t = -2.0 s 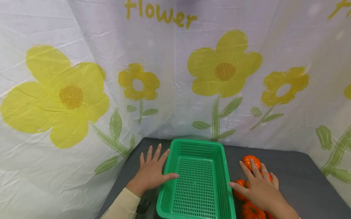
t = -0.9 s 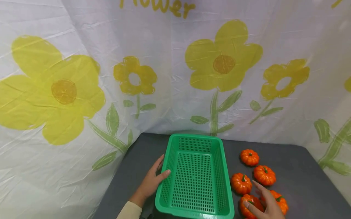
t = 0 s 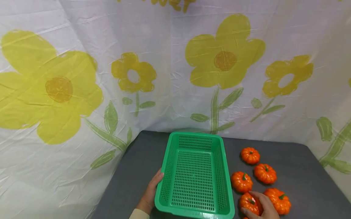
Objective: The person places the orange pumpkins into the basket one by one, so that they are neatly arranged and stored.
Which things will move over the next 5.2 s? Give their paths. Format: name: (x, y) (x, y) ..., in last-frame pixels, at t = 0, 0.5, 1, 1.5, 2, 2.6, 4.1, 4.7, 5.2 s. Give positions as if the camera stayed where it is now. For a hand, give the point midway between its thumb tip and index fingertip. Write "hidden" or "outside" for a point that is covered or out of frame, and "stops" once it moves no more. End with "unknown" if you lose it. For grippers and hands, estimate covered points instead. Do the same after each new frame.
small orange pumpkin: (251, 204) (252, 204) (253, 199) (246, 192) (240, 183) (230, 181) (212, 173) (210, 169) (208, 166)
right hand: (241, 198) (241, 197) (243, 194) (237, 187) (230, 179) (219, 178) (202, 171) (201, 168) (198, 164)

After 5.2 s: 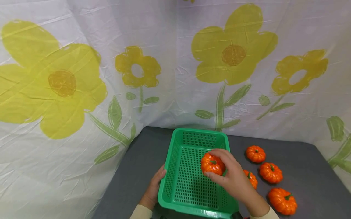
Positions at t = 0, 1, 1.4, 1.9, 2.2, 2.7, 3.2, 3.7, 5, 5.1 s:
small orange pumpkin: (213, 165) (203, 156) (197, 151) (191, 144) (189, 140) (191, 144) (189, 148) stops
right hand: (203, 163) (193, 153) (188, 149) (185, 141) (182, 137) (184, 140) (183, 144) (182, 146) (185, 139) (186, 137)

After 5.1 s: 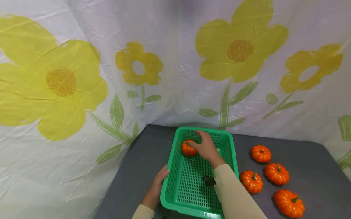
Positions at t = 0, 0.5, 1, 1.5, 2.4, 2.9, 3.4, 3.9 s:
right hand: (189, 136) (190, 131) (197, 132) (203, 135) (217, 146) (225, 153) (236, 164) (244, 178)

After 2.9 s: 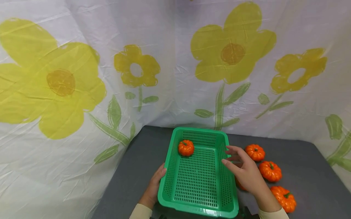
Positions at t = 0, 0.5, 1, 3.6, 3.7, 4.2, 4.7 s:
small orange pumpkin: hidden (251, 217) (251, 217) hidden (256, 211) (256, 204) (249, 197)
right hand: (221, 151) (230, 162) (239, 175) unknown

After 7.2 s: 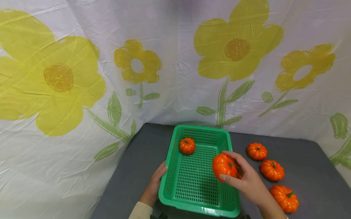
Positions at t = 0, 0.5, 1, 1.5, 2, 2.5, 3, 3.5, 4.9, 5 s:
small orange pumpkin: (225, 168) (222, 162) (220, 159) (218, 155) (214, 152) (210, 149) (209, 145) (208, 141) (204, 148) (204, 148)
right hand: (219, 162) (216, 158) (214, 153) (211, 149) (209, 146) (204, 143) (203, 138) (203, 136) (199, 145) (200, 145)

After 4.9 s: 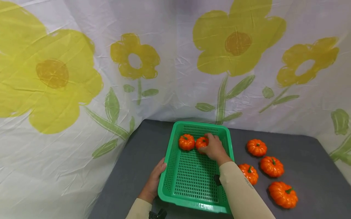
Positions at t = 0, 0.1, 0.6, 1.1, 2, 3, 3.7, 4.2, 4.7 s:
right hand: (198, 141) (199, 142) (200, 140) (201, 137) (195, 131) (201, 132) (222, 136) (234, 142) (245, 148)

